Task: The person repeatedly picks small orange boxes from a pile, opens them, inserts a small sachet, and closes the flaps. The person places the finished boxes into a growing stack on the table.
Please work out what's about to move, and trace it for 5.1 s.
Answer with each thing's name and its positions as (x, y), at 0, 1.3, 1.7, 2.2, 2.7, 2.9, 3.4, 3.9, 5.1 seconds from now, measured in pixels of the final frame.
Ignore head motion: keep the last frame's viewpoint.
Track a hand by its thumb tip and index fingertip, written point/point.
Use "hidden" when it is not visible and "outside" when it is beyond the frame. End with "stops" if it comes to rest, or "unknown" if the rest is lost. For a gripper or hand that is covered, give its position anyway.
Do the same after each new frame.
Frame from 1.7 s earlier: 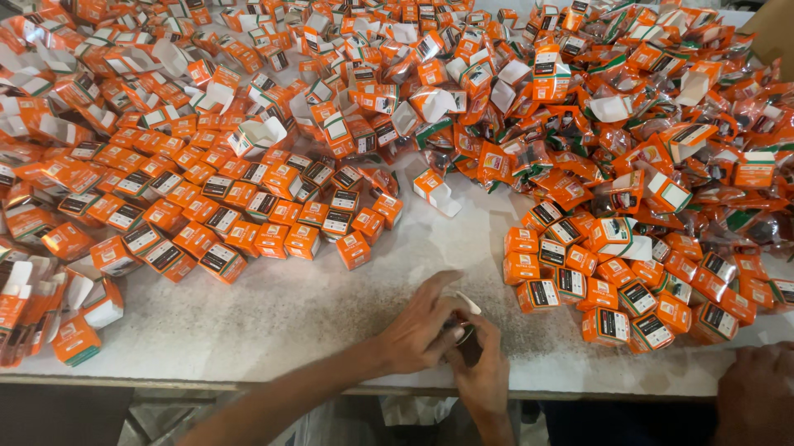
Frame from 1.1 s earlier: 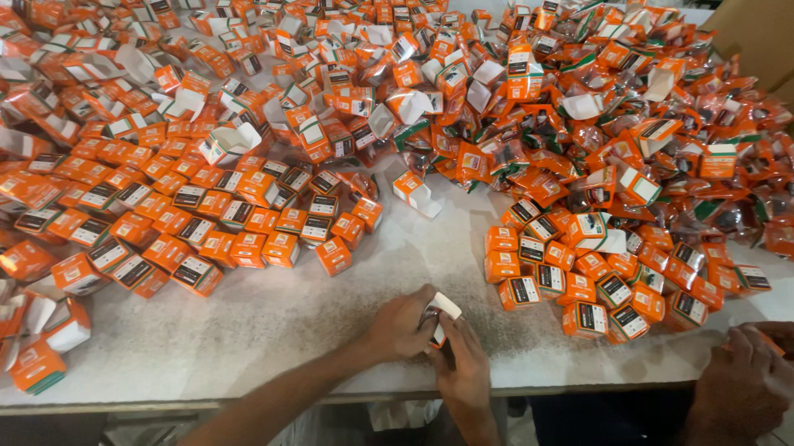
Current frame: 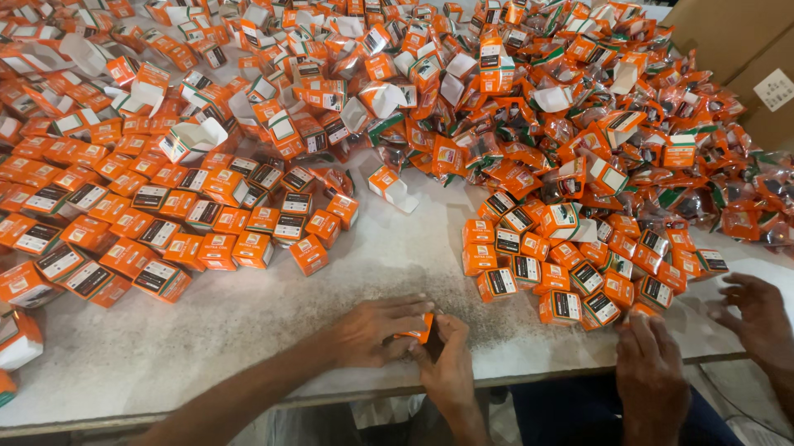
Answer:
small orange box: (424, 331) hidden hidden (351, 220) stops
small orange box: (392, 188) (420, 192) (428, 319) (415, 315) (423, 327) (421, 320) (420, 319) (418, 314) (416, 327)
orange and clear sachet: hidden hidden hidden (371, 174) (424, 311) (417, 315) (410, 316) (416, 318) hidden
left hand: (410, 346)/(427, 324) (405, 212)/(413, 183) (395, 220)/(384, 196) (368, 188)/(369, 167) (402, 349)/(421, 332) (401, 338)/(419, 315) (415, 322)/(415, 298) (417, 305)/(405, 295) (408, 353)/(423, 321)
right hand: (410, 343)/(440, 319) (411, 337)/(454, 297) (415, 336)/(444, 305) (405, 339)/(432, 306) (417, 348)/(429, 314) (402, 343)/(431, 314) (405, 344)/(430, 312) (404, 341)/(434, 314) (411, 338)/(443, 325)

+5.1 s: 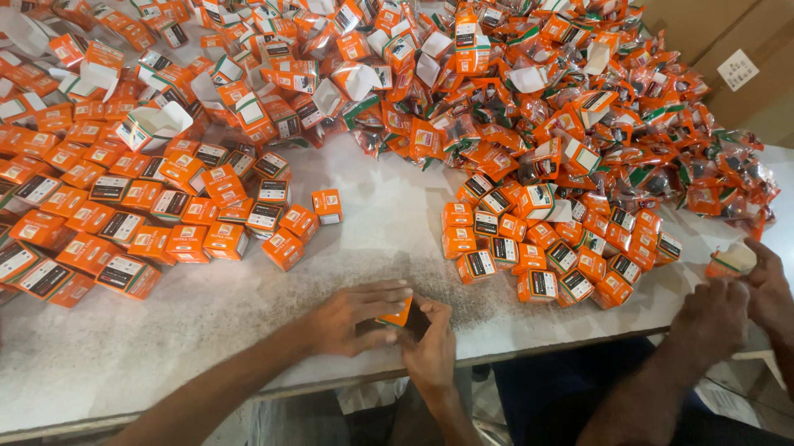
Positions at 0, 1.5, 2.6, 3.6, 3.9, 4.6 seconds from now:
small orange box: (396, 311) (289, 225) stops
small orange box: hidden hidden hidden (414, 279) (404, 295) (390, 296)
small orange box: hidden hidden hidden (431, 244) (392, 224) (350, 199)
left hand: (389, 337)/(403, 305) (297, 182)/(275, 149) (274, 140)/(248, 110) (395, 297)/(409, 254) (372, 273)/(365, 234) (429, 166)/(434, 121)
right hand: (392, 322)/(423, 308) (384, 323)/(424, 288) (395, 323)/(403, 297) (415, 291)/(423, 261) (415, 308)/(412, 276) (397, 322)/(422, 280)

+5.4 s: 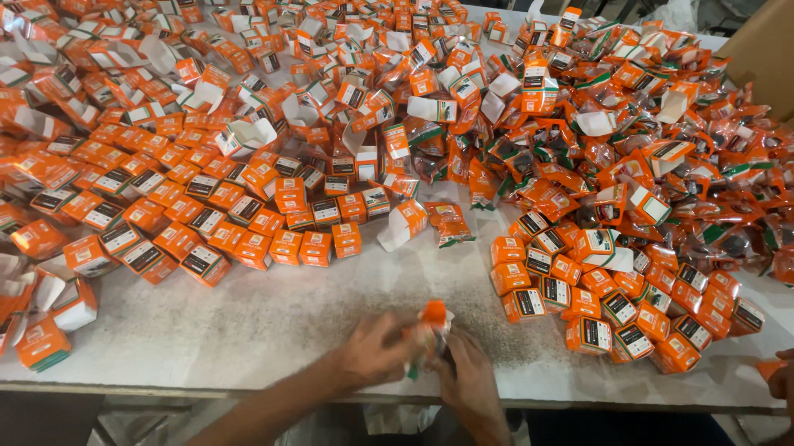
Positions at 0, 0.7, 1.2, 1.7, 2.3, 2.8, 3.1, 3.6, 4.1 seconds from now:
small orange box: (434, 344) (437, 326) (437, 330) (429, 333) (427, 336) (430, 345) (434, 343) (437, 348) (312, 207)
left hand: (411, 344)/(424, 328) (435, 342)/(438, 310) (433, 352)/(436, 321) (430, 333)/(420, 318) (420, 331)/(428, 328) (418, 362)/(433, 340) (424, 357)/(429, 342) (406, 368)/(428, 362) (394, 239)/(392, 210)
right hand: (435, 356)/(440, 331) (437, 359)/(447, 326) (432, 361)/(445, 326) (429, 361)/(454, 324) (429, 365)/(429, 329) (430, 359)/(450, 341) (430, 362)/(454, 341) (430, 362)/(454, 334) (421, 359)/(458, 312)

